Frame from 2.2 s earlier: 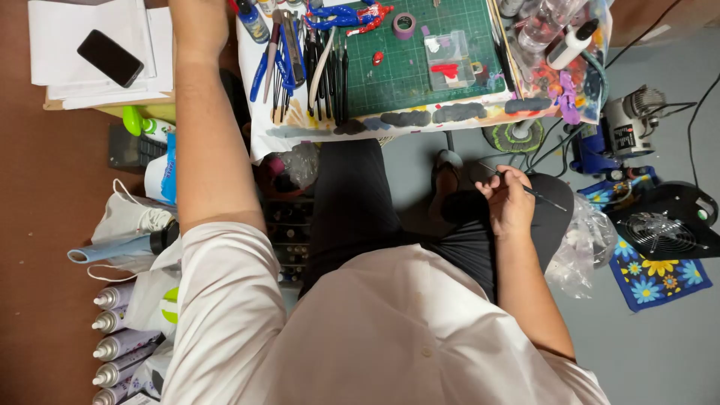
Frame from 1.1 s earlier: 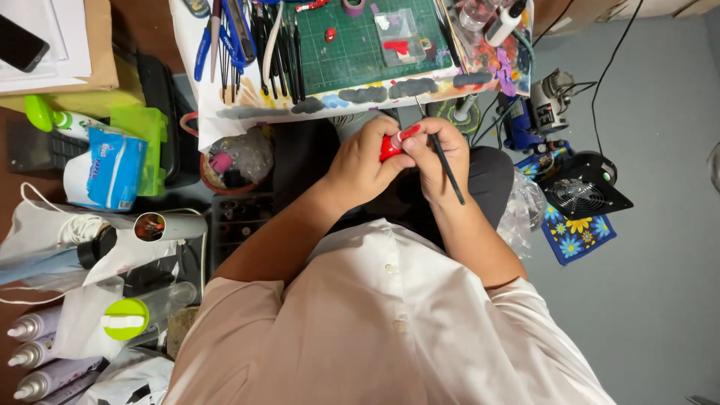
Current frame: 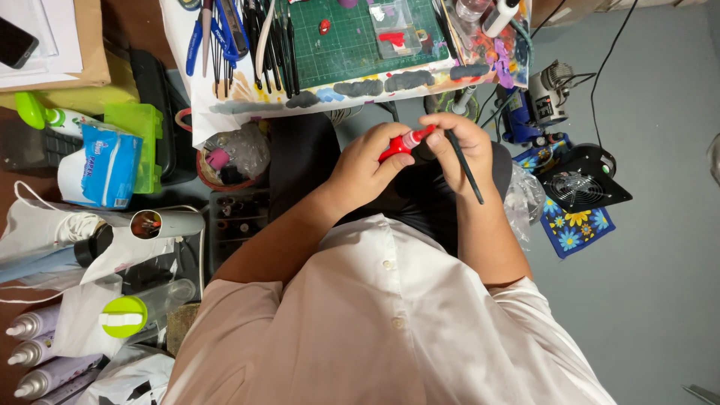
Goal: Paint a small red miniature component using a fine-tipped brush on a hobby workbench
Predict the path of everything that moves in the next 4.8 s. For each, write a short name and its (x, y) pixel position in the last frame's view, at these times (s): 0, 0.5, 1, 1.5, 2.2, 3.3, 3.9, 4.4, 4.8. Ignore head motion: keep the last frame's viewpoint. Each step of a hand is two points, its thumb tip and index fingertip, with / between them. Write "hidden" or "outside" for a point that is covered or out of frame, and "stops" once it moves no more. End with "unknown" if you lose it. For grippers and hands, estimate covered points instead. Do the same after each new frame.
black fine-tipped paintbrush: (461, 160) (454, 160) (460, 155) (484, 147) (492, 147) (483, 96) (460, 50) stops
red paint bottle: (397, 147) (399, 147) (394, 147) (363, 26) (373, 14) (370, 17) (369, 6) (371, 15) (370, 18)
small red bottle cap: (426, 132) (423, 137) (438, 129) (463, 120) (472, 118) (464, 64) (446, 19) (442, 17) (438, 16)
left hand: (412, 155)/(407, 129) (413, 158)/(408, 129) (407, 159)/(405, 130) (365, 46)/(369, 6) (325, 18)/(361, 7) (347, 22)/(359, 13) (370, 19)/outside (366, 29)/(373, 2) (366, 30)/(372, 3)
right hand: (426, 135)/(424, 121) (425, 131)/(424, 137) (433, 128)/(431, 128) (463, 116)/(459, 114) (472, 118)/(468, 116) (463, 63)/(466, 60) (445, 21)/(449, 14) stops

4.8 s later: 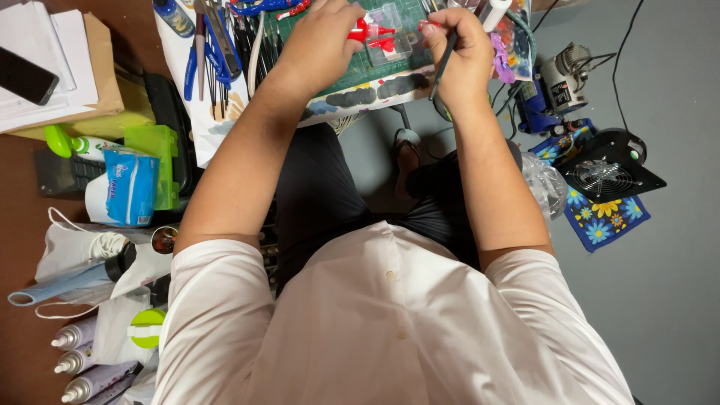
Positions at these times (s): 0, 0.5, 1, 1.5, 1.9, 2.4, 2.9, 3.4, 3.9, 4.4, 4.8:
black fine-tipped paintbrush: (447, 54) (447, 55) (448, 57) (434, 51) (448, 99) (440, 156) (449, 160) (472, 111) (478, 84) (460, 51) (457, 39)
red paint bottle: (360, 30) (365, 35) (366, 28) (365, 33) (380, 88) (372, 145) (364, 130) (114, 6) hidden hidden hidden
small red bottle cap: (425, 25) (425, 29) (426, 31) (410, 27) (417, 77) (412, 137) (408, 116) hidden hidden hidden hidden
left hand: (357, 43)/(361, 16) (354, 48)/(363, 27) (356, 42)/(365, 15) (372, 49)/(378, 15) (388, 98)/(394, 68) (388, 149)/(393, 123) (375, 140)/(370, 103) (133, 3)/outside (161, 15)/(153, 15) (305, 74)/(305, 77) (381, 80)/(380, 65)
right hand: (428, 27)/(432, 21) (427, 30)/(430, 23) (428, 32)/(431, 27) (411, 27)/(413, 20) (418, 67)/(426, 80) (412, 140)/(414, 128) (420, 131)/(425, 113) (451, 98)/(458, 98) (458, 74)/(461, 67) (447, 46)/(448, 40) (432, 37)/(429, 37)

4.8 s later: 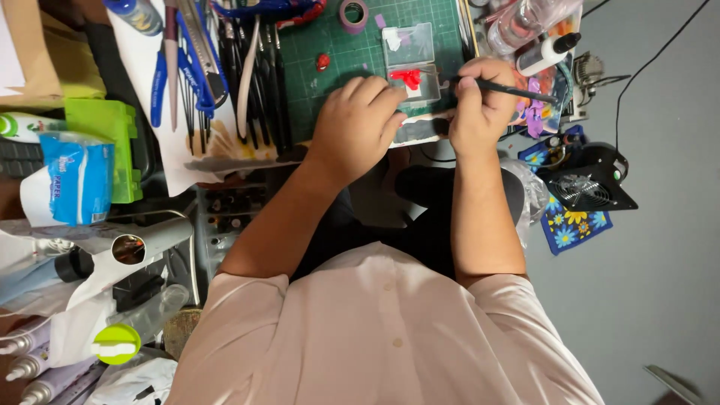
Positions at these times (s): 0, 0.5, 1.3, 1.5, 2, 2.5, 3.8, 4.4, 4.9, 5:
black fine-tipped paintbrush: (499, 88) (483, 93) (473, 94) (473, 93) (466, 93) (456, 96) (474, 93) (455, 99) (476, 92) (488, 94)
left hand: (401, 117)/(402, 101) (391, 100)/(390, 110) stops
right hand: (470, 77)/(467, 76) (463, 81)/(458, 84) (453, 80)/(448, 83) (452, 79)/(448, 83) (440, 81)/(435, 81) (437, 84)/(431, 83) (447, 81)/(441, 83) (435, 85)/(428, 86) (455, 81)/(449, 84) (461, 79)/(454, 84)

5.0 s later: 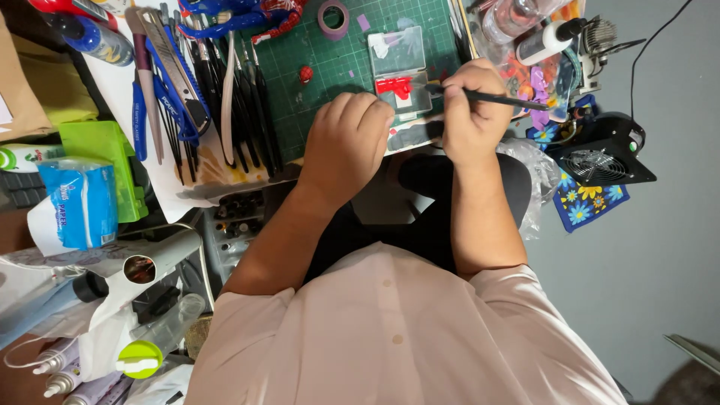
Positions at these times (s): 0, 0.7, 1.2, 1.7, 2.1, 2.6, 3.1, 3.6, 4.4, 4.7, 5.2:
black fine-tipped paintbrush: (484, 97) (487, 97) (457, 99) (451, 101) (455, 97) (467, 93) (450, 98) (451, 96) (473, 93) (473, 94) (448, 99)
right hand: (453, 82)/(446, 88) (456, 85)/(452, 89) (433, 90)/(427, 91) (425, 92)/(420, 91) (430, 90)/(423, 91) (441, 80)/(438, 83) (423, 87)/(423, 89) (417, 89)/(416, 90) (444, 80)/(442, 85) (439, 82)/(437, 87) (417, 90)/(416, 90)

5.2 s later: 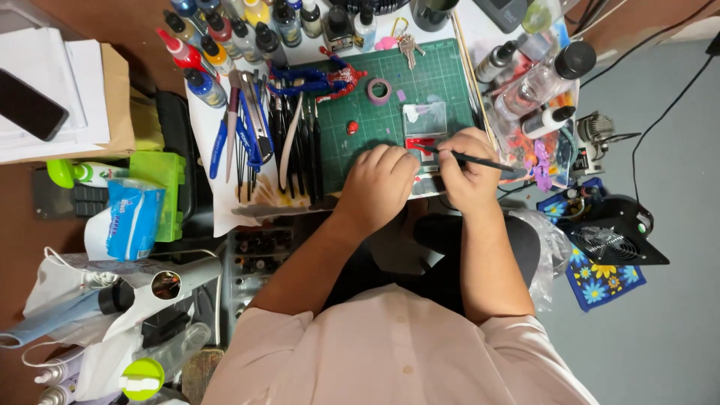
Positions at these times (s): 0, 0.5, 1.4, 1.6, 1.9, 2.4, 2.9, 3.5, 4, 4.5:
black fine-tipped paintbrush: (467, 158) (466, 158) (486, 155) (489, 156) (488, 157) (477, 160) (464, 160) (480, 159) (483, 159) (495, 157)
right hand: (442, 149)/(442, 149) (438, 150)/(438, 149) (461, 146)/(458, 149) (465, 145)/(462, 149) (464, 146)/(461, 149) (446, 149)/(446, 149) (438, 151)/(437, 150) (453, 148)/(451, 150) (462, 147)/(460, 150) (469, 146)/(465, 148)

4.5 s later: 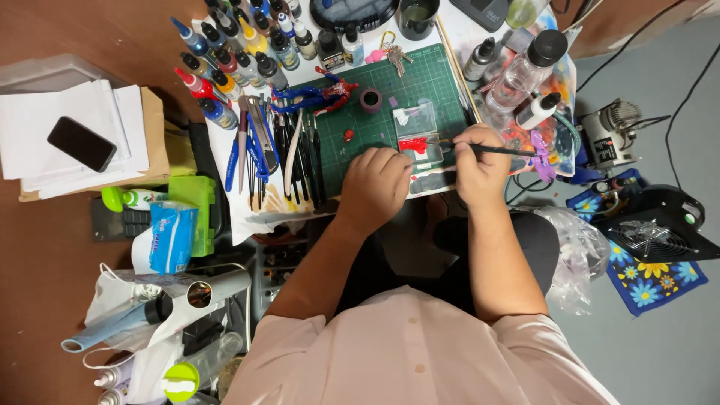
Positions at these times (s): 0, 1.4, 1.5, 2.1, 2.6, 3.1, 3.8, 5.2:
black fine-tipped paintbrush: (486, 149) (488, 141) (485, 142) (483, 146) (490, 149) (481, 143) (469, 120) (463, 113)
small red miniature head: (349, 135) (349, 131) (352, 132) (378, 147) (374, 140) (373, 124) (375, 126) (378, 127)
left hand: (410, 171)/(408, 164) (344, 133)/(340, 126) (352, 135)/(343, 127) (376, 151)/(381, 140) (369, 146)/(374, 132) (364, 128)/(371, 113) (366, 130)/(373, 115) (368, 130)/(378, 118)
right hand: (459, 141)/(456, 143) (472, 135)/(470, 132) (470, 136)/(469, 133) (470, 140)/(466, 133) (463, 142)/(464, 139) (458, 137)/(460, 135) (446, 119)/(442, 117) (435, 111)/(435, 118)

